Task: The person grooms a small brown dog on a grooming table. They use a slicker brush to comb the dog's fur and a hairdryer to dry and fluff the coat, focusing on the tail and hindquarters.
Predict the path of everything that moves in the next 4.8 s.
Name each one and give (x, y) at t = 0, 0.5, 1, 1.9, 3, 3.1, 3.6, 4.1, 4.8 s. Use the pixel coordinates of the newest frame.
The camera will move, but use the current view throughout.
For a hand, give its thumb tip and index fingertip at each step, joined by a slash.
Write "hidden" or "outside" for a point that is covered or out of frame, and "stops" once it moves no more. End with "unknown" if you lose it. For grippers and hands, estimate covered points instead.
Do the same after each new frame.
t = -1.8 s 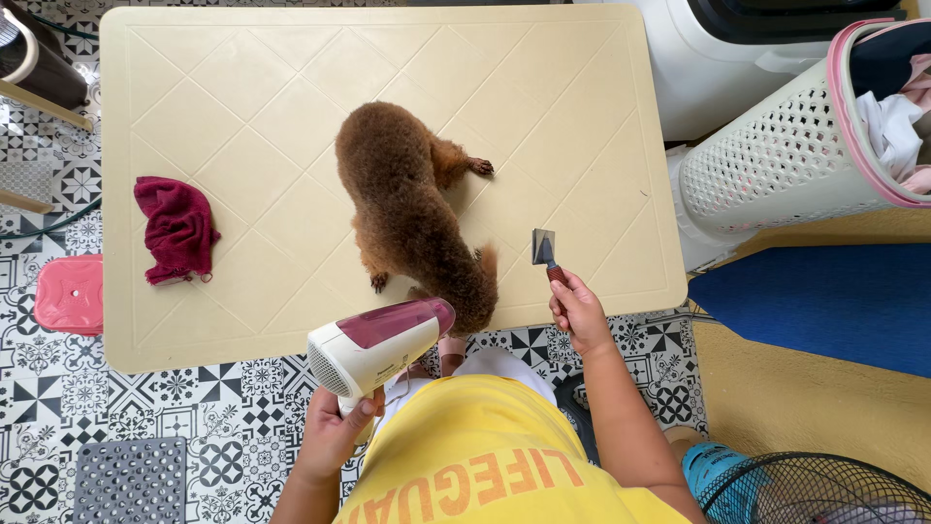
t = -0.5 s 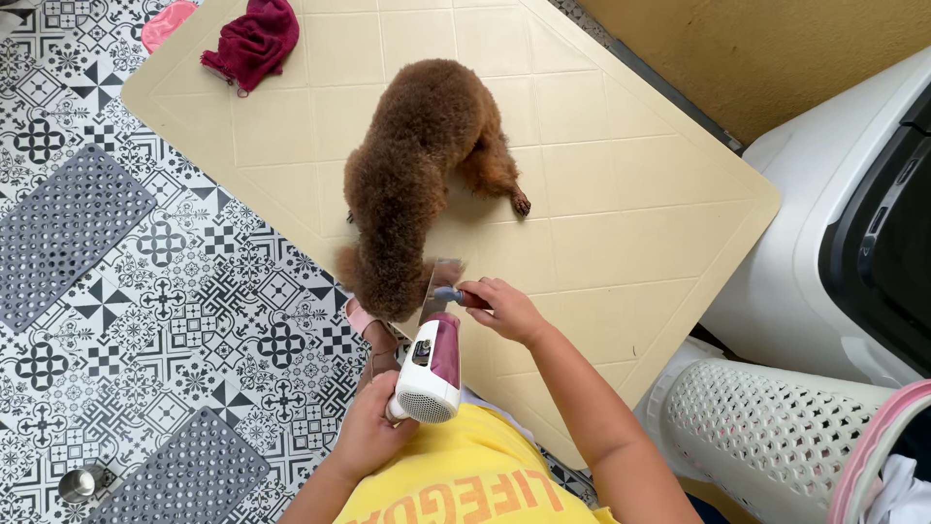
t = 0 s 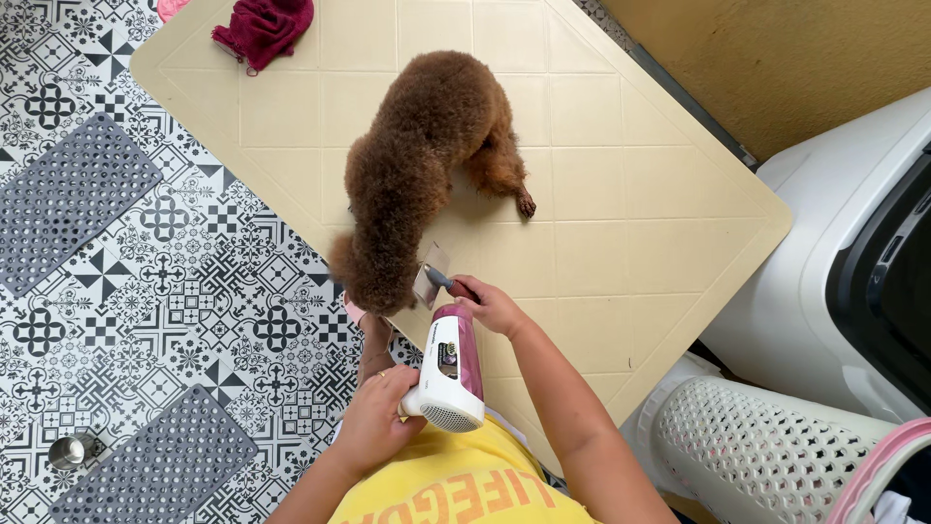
white and pink hair dryer: (449, 373) (454, 336) (435, 330) (453, 345) (477, 372) (482, 378) (479, 372) (349, 304) (359, 298)
slicker brush with brown handle: (438, 279) (517, 185) (530, 175) (466, 223) (472, 244) (480, 246) (485, 254) (496, 237) (447, 234)
left hand: (423, 416)/(419, 383) (461, 380)/(453, 334) (442, 387)/(430, 333) (457, 393)/(449, 344) (457, 406)/(461, 370) (459, 415)/(463, 376) (456, 416)/(461, 371) (355, 364)/(341, 308) (364, 350)/(353, 297)
right hand: (456, 302)/(450, 283) (519, 219)/(532, 195) (539, 201)/(543, 184) (471, 241)/(470, 223) (481, 272)/(478, 249) (487, 271)/(490, 255) (491, 278)/(488, 264) (507, 262)/(513, 252) (469, 267)/(475, 244)

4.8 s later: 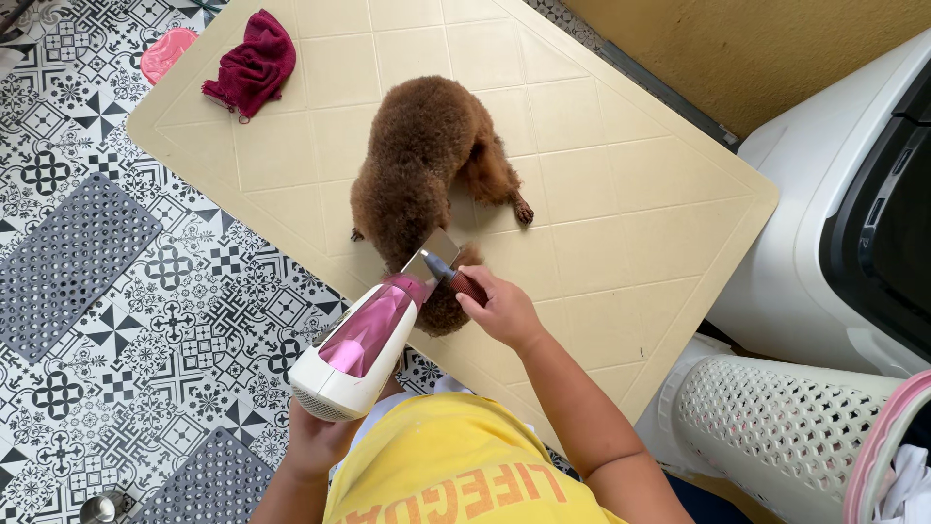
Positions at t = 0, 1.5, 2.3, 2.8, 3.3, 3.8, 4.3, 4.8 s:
white and pink hair dryer: (356, 349) (385, 346) (398, 330) (443, 288) (424, 290) (447, 264) (452, 262) (430, 310)
slicker brush with brown handle: (438, 268) (485, 245) (494, 299) (490, 310) (468, 302) (478, 337) (484, 338) (488, 325)
left hand: (368, 402)/(351, 349) (381, 398)/(375, 354) (403, 379)/(401, 355) (448, 329)/(448, 312) (431, 335)/(431, 312) (446, 315)/(457, 290) (449, 310)/(456, 288) (423, 356)/(431, 331)
right hand: (464, 299)/(466, 274) (503, 264)/(496, 251) (514, 320)/(510, 315) (498, 294)/(481, 313) (481, 268)/(473, 279) (489, 323)/(499, 324) (505, 311)/(500, 319) (538, 307)/(500, 313)

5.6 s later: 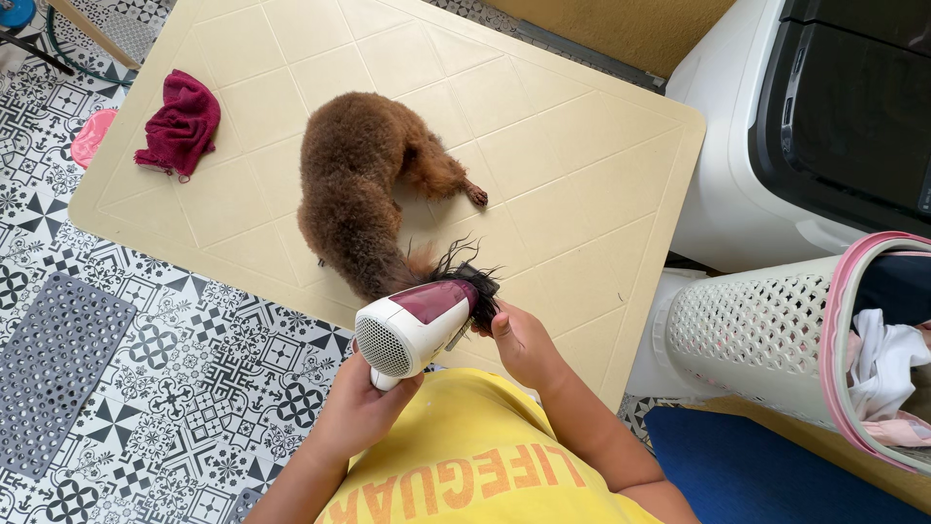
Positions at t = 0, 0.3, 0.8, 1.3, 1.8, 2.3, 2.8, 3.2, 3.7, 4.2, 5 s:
white and pink hair dryer: (410, 326) (410, 331) (415, 333) (425, 334) (443, 337) (460, 345) (473, 354) (415, 326) (382, 318) (339, 349) (372, 324)
slicker brush with brown handle: (460, 333) (463, 338) (468, 339) (498, 303) (510, 305) (525, 320) (526, 360) (532, 352) (554, 244) (395, 235) (463, 257)
left hand: (419, 375)/(418, 347) (418, 381)/(421, 349) (422, 385)/(425, 351) (432, 383)/(437, 354) (442, 391)/(443, 359) (456, 398)/(462, 369) (464, 406)/(474, 367) (420, 381)/(425, 352) (398, 372)/(402, 341) (363, 400)/(362, 370) (389, 372)/(390, 345)
right hand: (501, 314)/(473, 316) (500, 321)/(474, 317) (510, 329)/(482, 322) (527, 334)/(480, 313) (541, 342)/(492, 318) (555, 356)/(505, 328) (545, 365)/(529, 349) (556, 372)/(552, 357) (564, 265)/(570, 257) (420, 241)/(404, 231) (451, 291)/(488, 258)

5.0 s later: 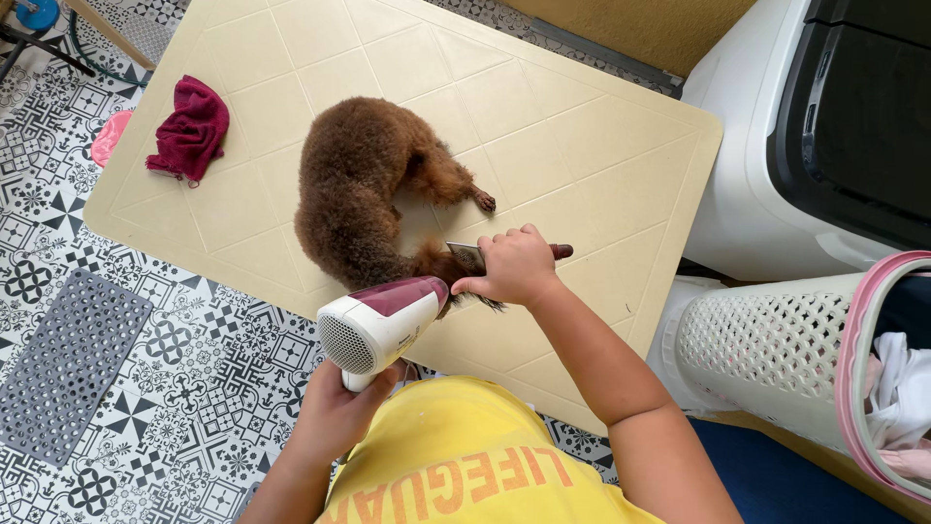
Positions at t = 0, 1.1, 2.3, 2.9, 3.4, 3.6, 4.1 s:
white and pink hair dryer: (378, 323) (418, 320) (407, 355) (417, 357) (428, 360) (434, 365) (444, 377)
slicker brush with brown handle: (470, 258) (474, 284) (488, 313) (499, 323) (508, 328) (514, 331) (524, 343)
left hand: (394, 372)/(396, 345) (423, 362)/(419, 334) (411, 411)/(418, 378) (419, 419)/(425, 377) (427, 419)/(437, 379) (429, 423)/(442, 382) (440, 434)/(452, 380)
right hand: (457, 292)/(495, 260) (493, 293)/(481, 317) (535, 339)/(483, 341) (549, 352)/(490, 344) (562, 360)/(504, 350) (567, 364)/(508, 352) (569, 381)/(526, 367)

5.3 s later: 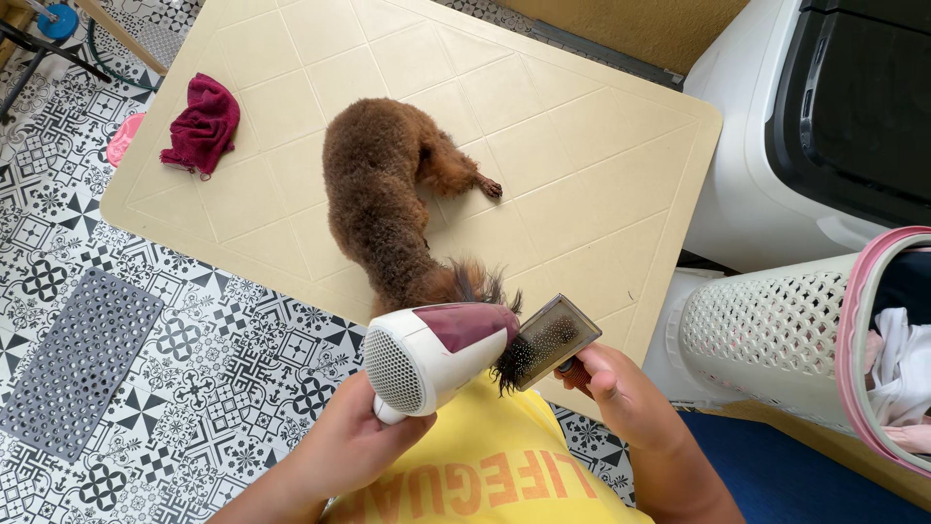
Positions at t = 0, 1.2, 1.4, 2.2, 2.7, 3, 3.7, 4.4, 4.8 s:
white and pink hair dryer: (432, 351) (400, 239) (418, 247) (453, 251) (362, 311) (396, 289) (400, 327) (365, 349) (352, 310)
slicker brush with brown handle: (551, 342) (570, 313) (517, 289) (542, 290) (464, 296) (466, 305) (470, 337) (528, 304) (523, 203)
left hand: (432, 416)/(443, 376) (425, 291)/(417, 274) (437, 302)/(428, 278) (472, 311)/(471, 291) (373, 359)/(372, 339) (410, 339)/(406, 329) (407, 384)/(411, 347) (378, 408)/(367, 350) (367, 370)/(361, 355)
right hand: (613, 376)/(553, 367) (587, 323)/(562, 343) (517, 301)/(514, 308) (453, 298)/(457, 270) (482, 260)/(491, 295) (484, 275)/(488, 297) (528, 315)/(475, 324) (593, 311)/(529, 302) (503, 220)/(525, 220)

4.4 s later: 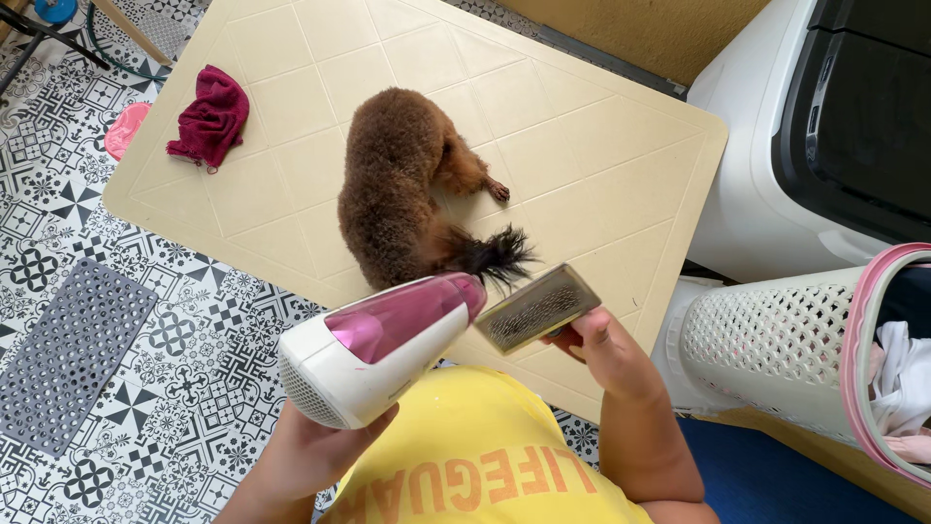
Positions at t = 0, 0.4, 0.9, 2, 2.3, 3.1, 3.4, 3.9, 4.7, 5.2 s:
white and pink hair dryer: (377, 348) (359, 308) (349, 312) (351, 272) (416, 228) (449, 233) (465, 240) (395, 273) (434, 289) (387, 265)
slicker brush with brown handle: (538, 310) (532, 209) hidden (466, 268) (521, 268) (504, 288) (492, 285) (496, 302) (515, 294) (496, 303)
left hand: (387, 408)/(379, 350) (373, 369)/(367, 354) (368, 365)/(355, 356) (375, 329)/(371, 315) (425, 278)/(435, 251) (457, 281)/(458, 260) (470, 293)/(473, 265) (394, 323)/(393, 301) (427, 340)/(434, 315) (381, 325)/(385, 303)
right hand: (606, 321)/(537, 308) (512, 224)/(532, 226) (454, 217)/(487, 249) (464, 294)/(451, 280) (499, 288)/(490, 278) (500, 319)/(506, 273) (469, 308)/(478, 305) (496, 288)/(483, 305) (515, 313)/(515, 333) (540, 298)/(508, 332)

